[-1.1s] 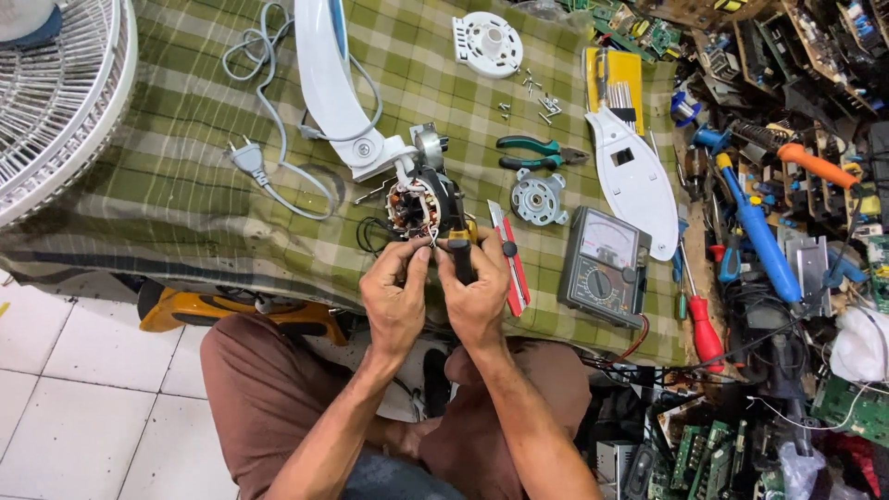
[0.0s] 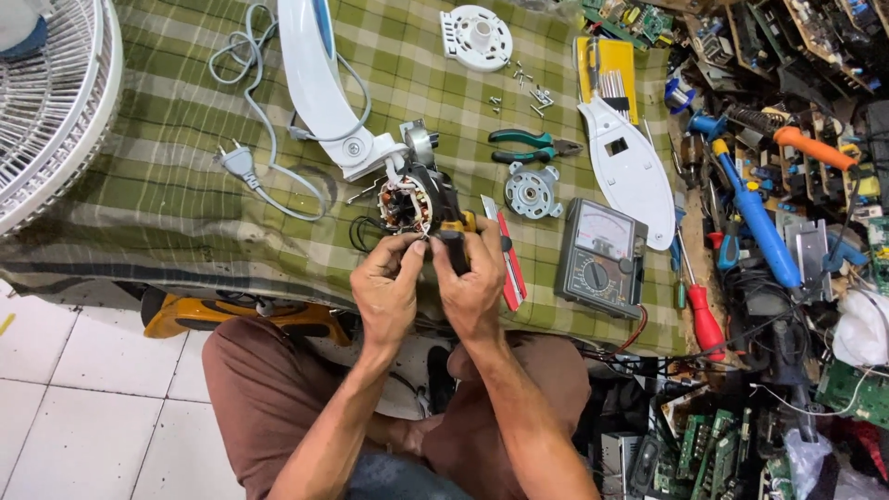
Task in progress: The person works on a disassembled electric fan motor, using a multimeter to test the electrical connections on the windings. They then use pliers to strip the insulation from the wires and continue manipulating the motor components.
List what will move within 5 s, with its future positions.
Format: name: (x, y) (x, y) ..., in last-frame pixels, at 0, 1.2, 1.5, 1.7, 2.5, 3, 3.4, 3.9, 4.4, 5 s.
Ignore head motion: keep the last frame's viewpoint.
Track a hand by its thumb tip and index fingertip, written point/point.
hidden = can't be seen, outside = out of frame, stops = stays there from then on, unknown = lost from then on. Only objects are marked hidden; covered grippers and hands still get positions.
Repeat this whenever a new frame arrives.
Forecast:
yellow and black pliers: (451, 226) (447, 268) (448, 272) (495, 257) (503, 264) stops
thin white motor lead wire: (426, 237) (414, 236) (417, 236) (419, 239) (416, 236) (428, 227) (434, 227) stops
left hand: (419, 245)/(424, 238) (411, 241)/(415, 234) (411, 242)/(416, 234) (413, 245)/(418, 236) (404, 255)/(422, 239) (421, 234)/(417, 220) (426, 227)/(425, 227) (430, 225)/(432, 225) (431, 225)/(431, 223) (428, 224)/(429, 216)
right hand: (435, 237)/(442, 242) (443, 292)/(461, 290) (437, 294)/(458, 302) (477, 276)/(505, 291) (422, 246)/(415, 241) (444, 233)/(434, 227) (449, 231)/(439, 223) (448, 230)/(444, 221) stops

